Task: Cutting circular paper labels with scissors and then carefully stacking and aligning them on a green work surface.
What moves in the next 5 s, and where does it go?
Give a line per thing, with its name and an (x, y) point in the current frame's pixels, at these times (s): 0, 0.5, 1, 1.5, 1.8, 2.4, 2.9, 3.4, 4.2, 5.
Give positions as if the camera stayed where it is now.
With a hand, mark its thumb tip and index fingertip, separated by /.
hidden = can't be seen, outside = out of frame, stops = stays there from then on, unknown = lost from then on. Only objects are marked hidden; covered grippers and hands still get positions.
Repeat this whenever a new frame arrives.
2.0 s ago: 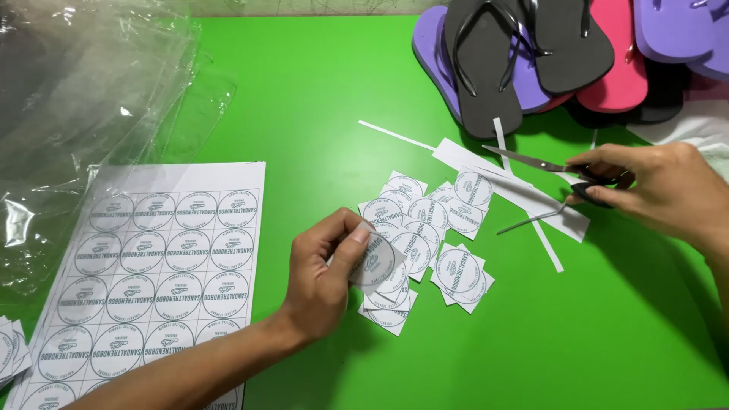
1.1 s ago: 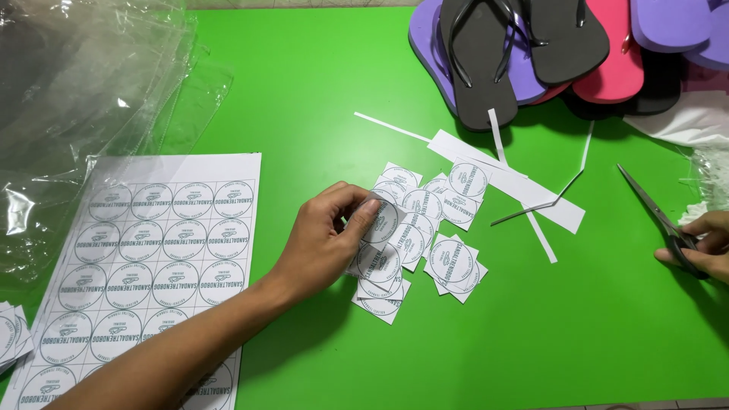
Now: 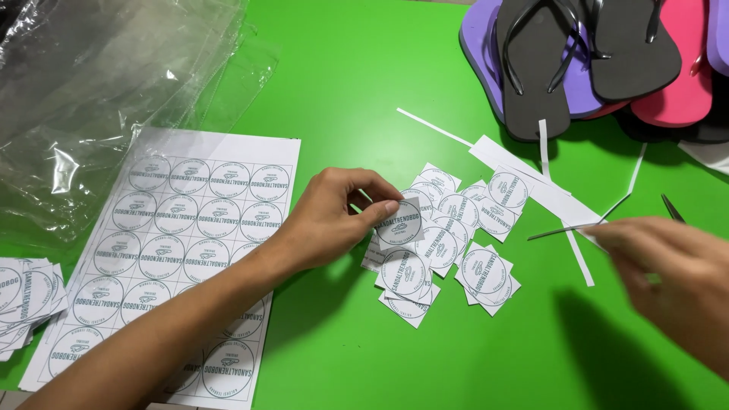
stack of cut paper labels: (399, 222) (382, 209) (371, 199) (376, 203) (396, 216) (379, 187) (391, 197) (394, 200) (367, 168) (388, 194)
left hand: (398, 207)/(403, 204) (378, 195)/(386, 178) (368, 183)/(376, 177) (367, 189)/(377, 180) (391, 205)/(392, 190) (372, 192)/(366, 162) (383, 201)/(382, 177) (389, 204)/(385, 170) (356, 170)/(352, 145) (382, 200)/(374, 161)
right hand: (603, 251)/(584, 233) (399, 297)/(415, 235) (417, 288)/(409, 225) (420, 264)/(422, 244) (429, 203)/(421, 198) (438, 253)/(416, 250) (437, 234)/(430, 228) (419, 202)/(426, 183) (431, 229)/(407, 198) (395, 195)/(401, 155)

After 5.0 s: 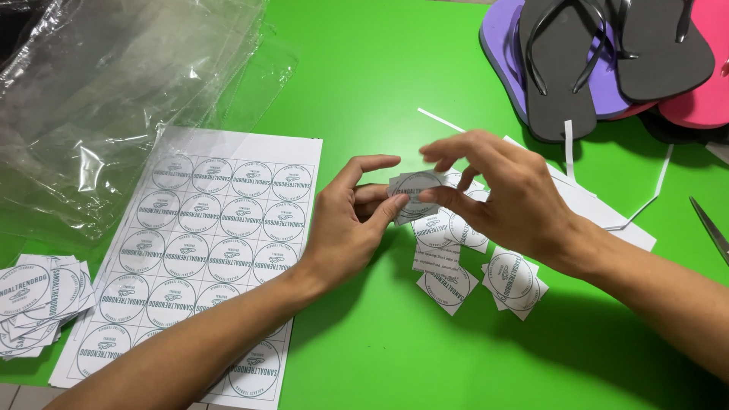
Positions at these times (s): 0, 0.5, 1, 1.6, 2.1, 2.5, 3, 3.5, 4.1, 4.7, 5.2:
stack of cut paper labels: (415, 196) (387, 167) (406, 178) (396, 167) (399, 170) (412, 181) (434, 220) (427, 211) stops
small bunch of cut paper labels: (443, 277) (443, 277) (443, 277) (437, 268) (430, 370) (496, 308) (483, 225) (473, 210) (477, 211) (461, 212) (469, 189)
left hand: (407, 202)/(400, 162) (380, 173)/(368, 148) (400, 189)/(386, 151) (384, 176)/(372, 158) (388, 179)/(376, 161) (400, 191)/(388, 167) (426, 224)/(421, 188) (420, 216)/(414, 182) (420, 217)/(407, 180) (428, 221)/(415, 180) (423, 216)/(409, 178)
right hand: (423, 197)/(430, 156) (426, 224)/(425, 215) (432, 182)/(443, 177) (427, 276)/(425, 250) (450, 393)/(417, 377) (506, 310)/(500, 291) (470, 217)/(462, 195) (459, 202)/(458, 188) (474, 244)/(481, 241) (465, 238)/(461, 235) (480, 214)/(475, 204)

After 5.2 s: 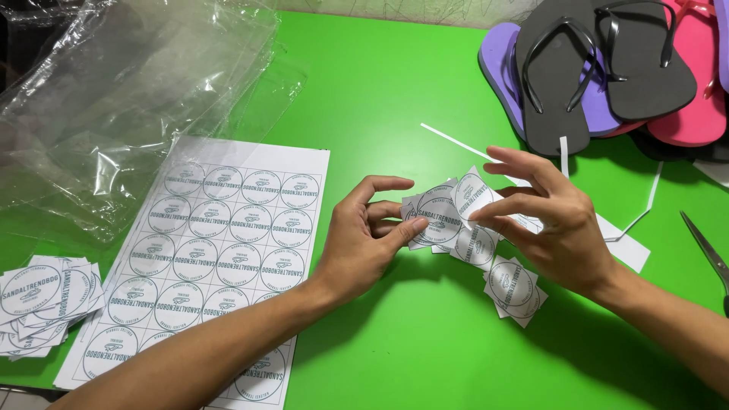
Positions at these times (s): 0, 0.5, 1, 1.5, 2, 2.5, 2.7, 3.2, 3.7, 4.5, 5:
stack of cut paper labels: (433, 216) (431, 209) (432, 222) (431, 235) (395, 245) (406, 234) (406, 232) (390, 250) (421, 253) (420, 243) (424, 215)
left hand: (427, 225)/(413, 188) (420, 217)/(407, 187) (425, 233)/(425, 221) (425, 247)/(426, 236) (382, 250)/(383, 243) (400, 238)/(394, 226) (395, 235)/(391, 230) (370, 269)/(370, 253) (411, 271)/(409, 259) (417, 251)/(421, 246) (417, 222)/(402, 219)
right hand: (482, 223)/(476, 214) (488, 228)/(492, 212) (456, 225)/(446, 203) (438, 234)/(437, 218) (406, 247)/(406, 231) (419, 241)/(399, 204) (399, 272)/(395, 202) (415, 250)/(394, 227) (422, 256)/(420, 245) (434, 249)/(434, 232) (464, 250)/(473, 219)

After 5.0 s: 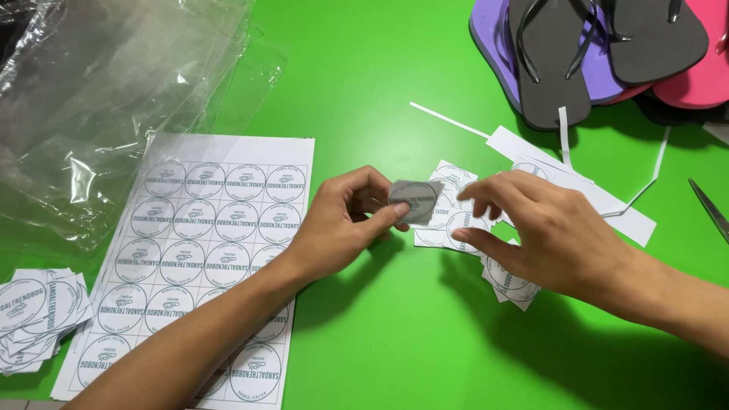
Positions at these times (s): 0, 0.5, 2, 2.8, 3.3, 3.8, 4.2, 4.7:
stack of cut paper labels: (415, 202) (427, 212) (438, 226) (437, 232) (437, 234) (438, 234) (454, 244) (427, 214)
square paper label with round logo: hidden hidden (508, 256) (513, 265) (523, 249) (527, 249) (460, 243) hidden
left hand: (408, 210)/(392, 207) (420, 222)/(406, 222) (430, 239)/(429, 229) (429, 243)/(430, 237) (429, 243)/(427, 238) (430, 244)/(426, 239) (446, 265)/(448, 242) (421, 233)/(421, 217)
right hand: (459, 236)/(467, 203) (521, 269)/(510, 239) (527, 286)/(510, 240) (518, 316)/(500, 234) (517, 278)/(513, 237) (525, 248)/(521, 231) (467, 246)/(483, 235) (506, 281)/(505, 235)

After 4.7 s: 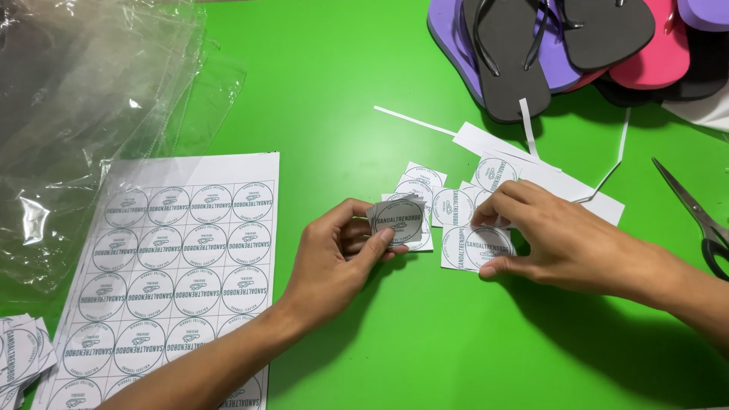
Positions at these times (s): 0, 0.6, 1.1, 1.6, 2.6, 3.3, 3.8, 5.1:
stack of cut paper labels: (396, 220) (407, 234) (419, 246) (401, 224) (408, 230) (418, 238) (384, 204) (356, 181)
square paper label with round logo: hidden hidden hidden (490, 248) (517, 258) (429, 239) hidden hidden
left hand: (392, 240)/(391, 223) (403, 249)/(400, 243) (413, 268)/(416, 245) (394, 244)/(393, 230) (400, 250)/(402, 236) (408, 258)/(407, 247) (378, 225)/(373, 221) (357, 204)/(353, 192)
right hand: (483, 278)/(479, 231) (481, 244)/(484, 235) (424, 229)/(427, 228) (482, 252)/(453, 227) (517, 289)/(518, 249) (445, 238)/(419, 208) (459, 231)/(462, 196) (417, 233)/(411, 172)

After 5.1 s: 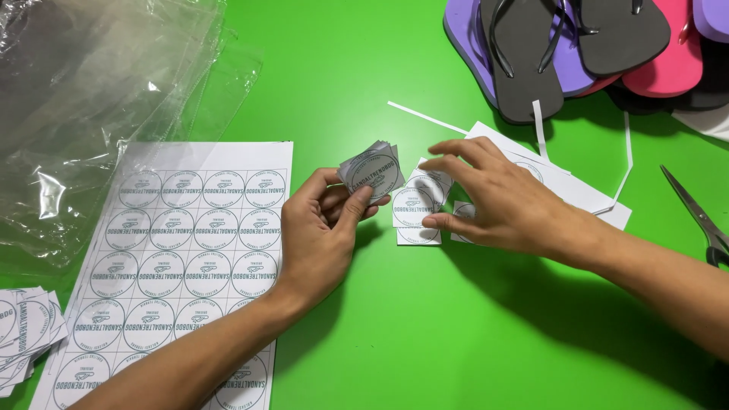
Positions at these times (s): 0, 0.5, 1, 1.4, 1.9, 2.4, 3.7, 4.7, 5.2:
stack of cut paper labels: (371, 172) (372, 173) (369, 172) (392, 193) (406, 205) (372, 174) (398, 182) (371, 170) (399, 192)
square paper label with round logo: hidden (426, 213) (430, 181) (427, 197) (410, 204) hidden hidden hidden hidden
square paper label with round logo: hidden hidden hidden hidden hidden hidden hidden (430, 172) (432, 190)
left hand: (371, 194)/(367, 182) (370, 189)/(368, 183) (366, 188)/(367, 180) (391, 210)/(388, 201) (404, 228)/(407, 207) (369, 193)/(369, 190) (391, 206)/(391, 191) (367, 192)/(368, 179) (400, 213)/(401, 198)
right hand: (427, 226)/(424, 167) (415, 235)/(422, 207) (449, 181)/(444, 178) (436, 195)/(405, 163) (460, 189)/(407, 194) (422, 189)/(440, 173) (389, 204)/(423, 200) (427, 187)/(419, 177) (414, 199)/(425, 184)

